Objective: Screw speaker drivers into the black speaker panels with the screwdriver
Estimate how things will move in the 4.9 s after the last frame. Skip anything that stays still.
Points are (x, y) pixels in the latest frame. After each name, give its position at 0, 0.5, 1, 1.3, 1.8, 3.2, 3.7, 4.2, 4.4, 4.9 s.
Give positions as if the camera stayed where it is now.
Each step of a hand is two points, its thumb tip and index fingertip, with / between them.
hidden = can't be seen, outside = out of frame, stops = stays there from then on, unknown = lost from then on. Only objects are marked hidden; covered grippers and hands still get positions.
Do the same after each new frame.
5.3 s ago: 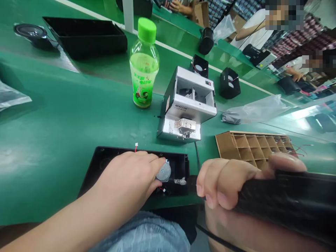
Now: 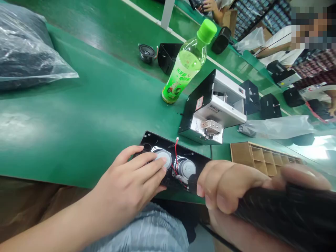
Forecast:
black electric screwdriver: (273, 211) (244, 200) (269, 241) hidden outside hidden outside outside (330, 122) (300, 117)
left hand: (165, 180)/(165, 171) (166, 182)/(165, 172) (164, 184)/(165, 175) (163, 185)/(165, 179) (160, 159)/(170, 159) (170, 156)/(173, 158) (151, 163)/(167, 159) (153, 165)/(167, 162) (155, 164)/(168, 162) (155, 161)/(167, 162)
right hand: (288, 181)/(240, 210) (255, 167)/(225, 206) unknown

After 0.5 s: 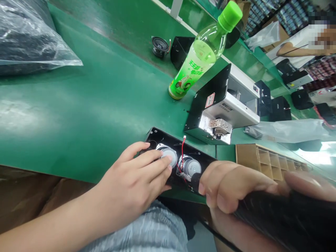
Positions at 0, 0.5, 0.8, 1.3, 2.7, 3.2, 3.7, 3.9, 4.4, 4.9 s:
black electric screwdriver: (273, 213) hidden hidden outside hidden outside hidden hidden outside outside
black speaker panel with two drivers fitted: (178, 162) (179, 165) (179, 165) (181, 164) (187, 162) (176, 163) (178, 163) (179, 163) (180, 164) (178, 163)
left hand: (171, 180)/(170, 170) (170, 182)/(170, 173) (169, 184)/(170, 177) (166, 157)/(176, 157) (177, 155)/(179, 157) (155, 160)/(173, 157) (158, 162)/(172, 160) (159, 161)/(173, 160) (160, 159)/(173, 160) (160, 161)/(168, 162)

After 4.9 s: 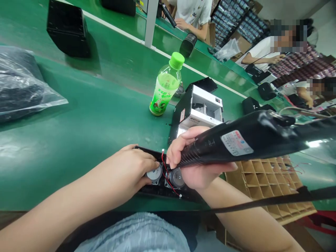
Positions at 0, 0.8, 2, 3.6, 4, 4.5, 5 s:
black electric screwdriver: (236, 141) (328, 129) (213, 193) (250, 237) outside (297, 116) (265, 157)
black speaker panel with two drivers fitted: (164, 175) (164, 174) (164, 174) (163, 177) (186, 180) (186, 178) (182, 180)
left hand: (148, 176)/(156, 176) (145, 175)/(159, 170) (153, 180)/(156, 180) (148, 181)/(154, 180) (173, 179)/(181, 179) (172, 203)/(178, 191) (171, 207)/(176, 192)

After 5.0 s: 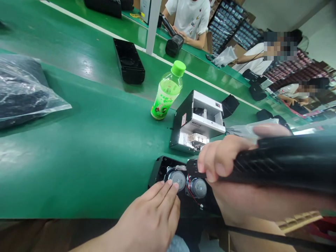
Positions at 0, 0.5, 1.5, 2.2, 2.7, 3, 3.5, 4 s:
black electric screwdriver: (268, 162) (227, 148) (280, 140) (300, 115) (318, 149) (288, 167) (223, 207) (217, 238)
left hand: (174, 214)/(179, 199) (173, 213)/(179, 198) (172, 212)/(179, 197) (159, 195)/(158, 156) (157, 195)/(158, 156) (163, 197)/(163, 152) (167, 201)/(165, 153) (166, 202)/(167, 154)

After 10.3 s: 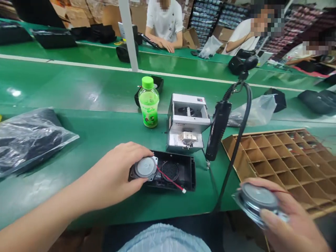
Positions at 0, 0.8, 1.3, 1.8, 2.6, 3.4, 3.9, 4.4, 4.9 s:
round silver speaker driver: (258, 202) (252, 226) (207, 197) (172, 170) (172, 171) (173, 172) (172, 172) stops
left hand: (142, 174)/(153, 160) (141, 172)/(145, 165) (153, 172)/(159, 168) (145, 165)/(149, 172) (145, 169)/(154, 167) (146, 169)/(152, 167) (146, 166)/(153, 168) (145, 166)/(152, 169) (144, 164)/(152, 167)
right hand: (267, 206)/(254, 185) (260, 220)/(235, 204) (207, 213)/(206, 177) (174, 178)/(168, 163) (182, 174)/(170, 170) (176, 178)/(180, 170) (173, 181)/(178, 169) stops

